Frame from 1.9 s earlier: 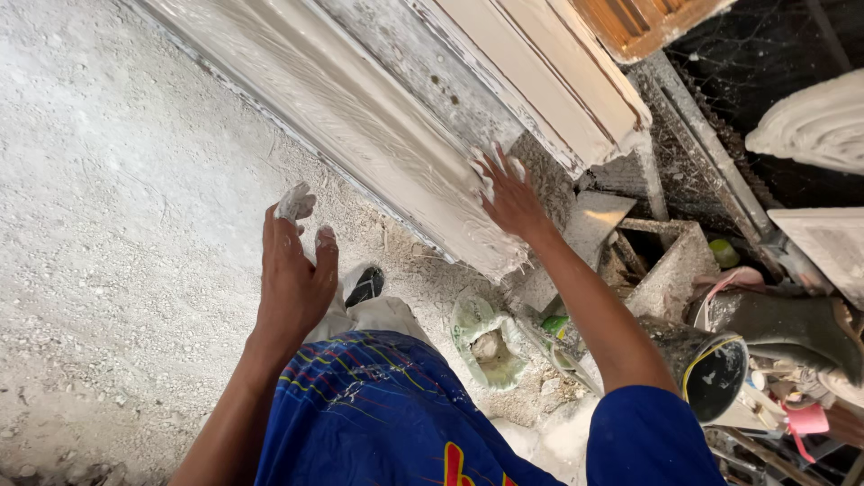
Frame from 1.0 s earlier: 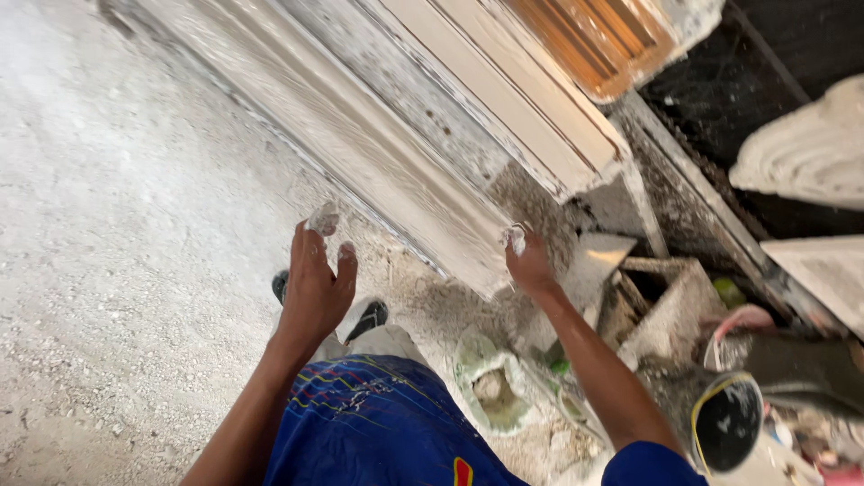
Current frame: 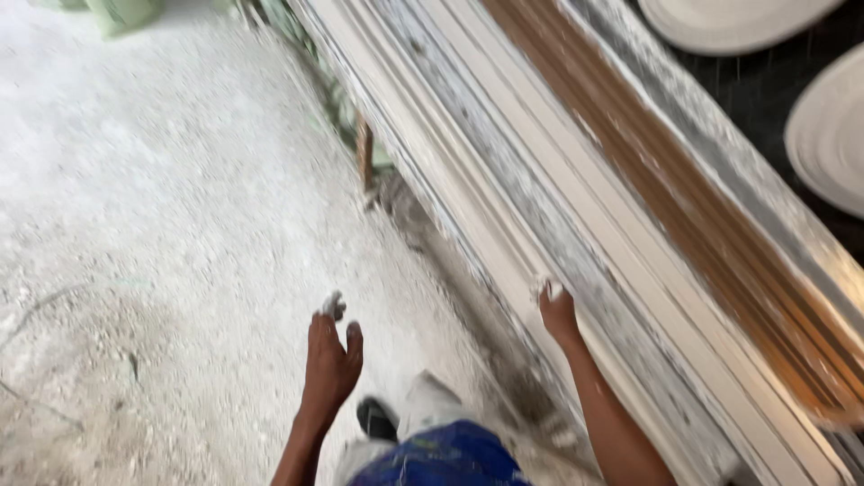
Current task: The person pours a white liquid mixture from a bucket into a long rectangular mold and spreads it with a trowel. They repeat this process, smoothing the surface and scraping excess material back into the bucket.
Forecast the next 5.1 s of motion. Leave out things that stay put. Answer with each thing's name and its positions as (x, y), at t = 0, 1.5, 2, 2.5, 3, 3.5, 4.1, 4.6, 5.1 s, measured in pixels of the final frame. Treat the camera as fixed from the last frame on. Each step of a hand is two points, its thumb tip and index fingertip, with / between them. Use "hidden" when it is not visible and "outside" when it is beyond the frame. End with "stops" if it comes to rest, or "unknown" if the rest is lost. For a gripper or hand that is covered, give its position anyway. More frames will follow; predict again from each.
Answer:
short green string: hidden hidden hidden hidden hidden hidden (536, 65) (321, 87) (254, 27)
left hand: (353, 326)/(337, 300) (434, 135)/(438, 125) (439, 167)/(450, 157) (440, 176)/(448, 170) (437, 161)/(451, 156) (433, 162)/(445, 157) (408, 111)/(412, 109) (316, 78)/(315, 87) (249, 10)/(255, 18)
right hand: (541, 282)/(547, 287) outside outside outside outside outside (556, 55)/(590, 44) (321, 91)/(333, 92) (269, 30)/(272, 30)

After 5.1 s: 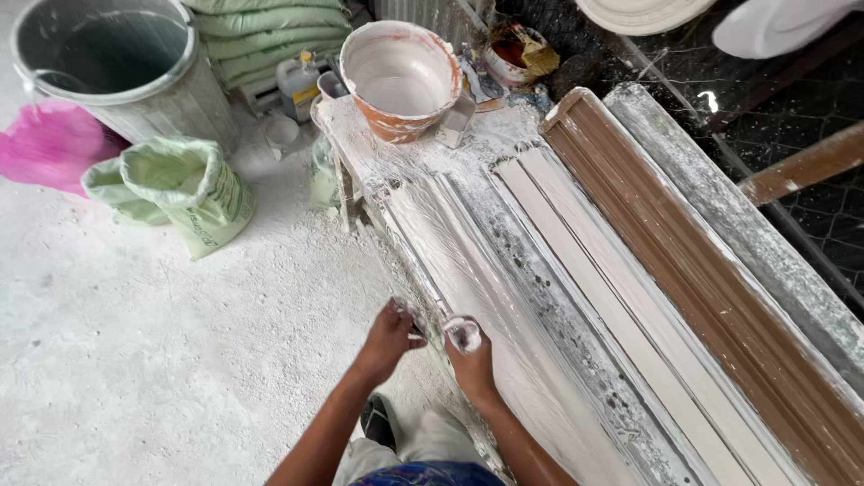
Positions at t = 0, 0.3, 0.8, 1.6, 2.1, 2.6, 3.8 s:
short green string: (421, 333) (414, 268) (407, 199) hidden hidden hidden hidden
left hand: (412, 308)/(416, 308) (405, 252)/(408, 254) (408, 187)/(404, 184) (396, 196)/(396, 197) (390, 198)/(393, 199) (391, 197)/(396, 194) (375, 229)/(378, 231)
right hand: (444, 333)/(446, 326) (420, 279)/(426, 263) (395, 221)/(417, 199) (402, 214)/(416, 208) (422, 218)/(434, 212) (440, 215)/(435, 224) (423, 226)/(434, 223)

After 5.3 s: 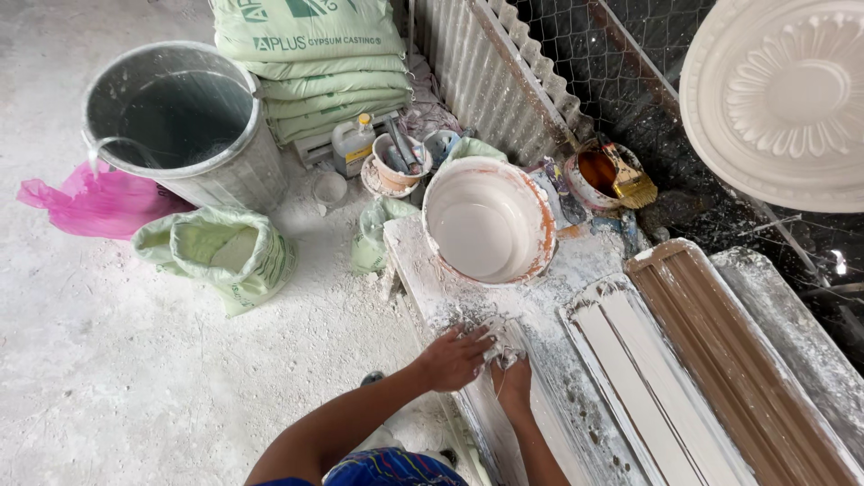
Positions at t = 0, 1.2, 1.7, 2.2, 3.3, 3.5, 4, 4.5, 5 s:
left hand: (480, 370)/(486, 351) (480, 360)/(478, 349) (489, 371)/(489, 350) (484, 373)/(485, 354) (494, 393)/(488, 372) (487, 385)/(480, 367) (493, 399)/(491, 379) (480, 375)/(477, 362) (491, 394)/(493, 371)
right hand: (494, 357)/(499, 350) (506, 340)/(523, 330) (510, 338)/(520, 333) (497, 363)/(503, 339) (506, 406)/(518, 373) (506, 403)/(518, 370) (509, 395)/(514, 364) (499, 438)/(503, 402) (512, 481)/(525, 456)

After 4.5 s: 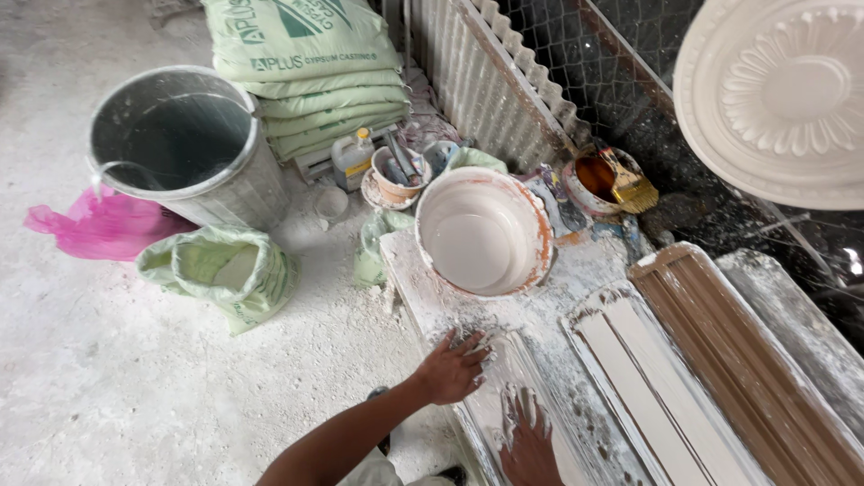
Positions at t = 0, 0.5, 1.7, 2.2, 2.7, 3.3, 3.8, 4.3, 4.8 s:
orange plaster-coated bucket: (483, 232) (483, 232) (483, 232) (483, 232) (483, 232) (483, 232) (483, 232) (462, 219) (468, 215)
left hand: (482, 381)/(479, 369) (494, 400)/(496, 377) (485, 366)/(487, 342) (453, 374)/(451, 361) (448, 352)/(441, 344) (481, 365)/(481, 355) (460, 349)/(461, 335) (402, 227)/(391, 217) (439, 190)/(430, 182)
right hand: (505, 446)/(507, 408) outside/(532, 463) (503, 383)/(510, 349) (522, 469)/(533, 429) (481, 396)/(505, 365) (520, 466)/(546, 435) (523, 384)/(529, 359) (534, 278)/(547, 261) (455, 261)/(452, 243)

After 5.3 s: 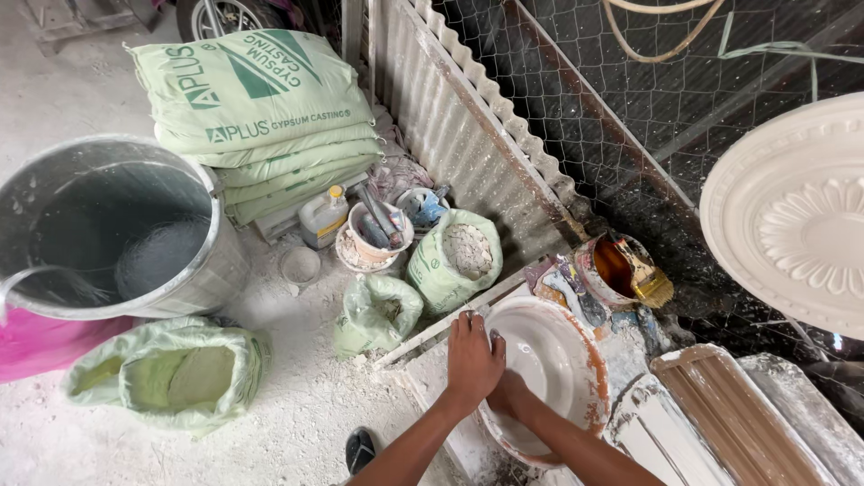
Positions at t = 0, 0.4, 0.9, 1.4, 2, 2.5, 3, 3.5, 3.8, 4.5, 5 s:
left hand: (496, 339)/(481, 323) (497, 339)/(480, 324) (494, 339)/(478, 330) (494, 344)/(473, 329) (495, 348)/(473, 333) (491, 347)/(470, 331) (489, 343)/(469, 329) (488, 342)/(467, 327) (486, 343)/(466, 329) (488, 349)/(466, 332) (488, 350)/(467, 336)
right hand: (480, 396)/(482, 386) (494, 377)/(497, 374) (486, 381)/(489, 376) (481, 376)/(486, 368) (542, 368)/(545, 368) (473, 387)/(474, 389) (469, 389)/(471, 391) (478, 383)/(480, 386) (512, 373)/(517, 377) (466, 379)/(470, 383) (519, 355)/(526, 359)

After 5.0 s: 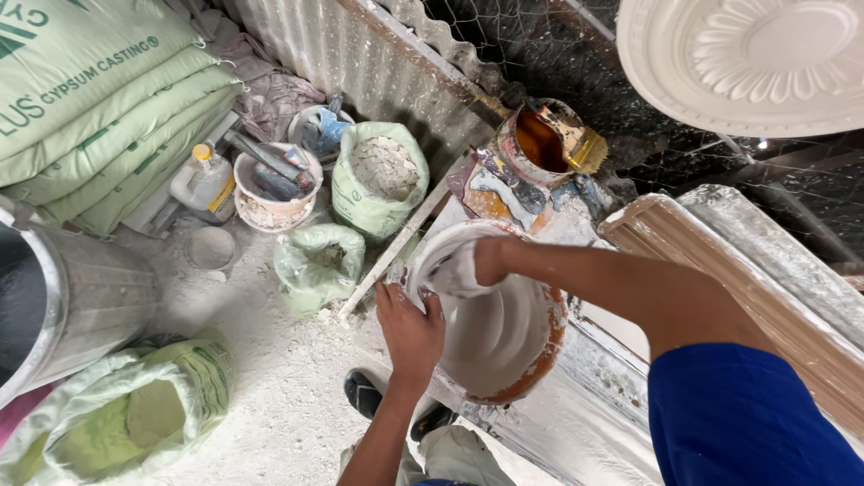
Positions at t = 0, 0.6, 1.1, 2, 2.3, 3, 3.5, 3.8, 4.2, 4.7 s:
orange plaster-coated bucket: (486, 313) (475, 311) (467, 318) (503, 325) (513, 333) stops
left hand: (429, 295)/(402, 288) (418, 292)/(392, 286) (409, 282)/(380, 277) (463, 311)/(446, 305) (488, 336)/(473, 325) (503, 363)/(495, 356) (497, 359)/(491, 365) (501, 358)/(493, 367) stops
right hand: (470, 268)/(478, 268) (452, 267)/(452, 275) (480, 282)/(484, 275) (561, 318)/(560, 322) (559, 320)/(557, 322) (554, 319)/(552, 315) (547, 316)/(544, 311) stops

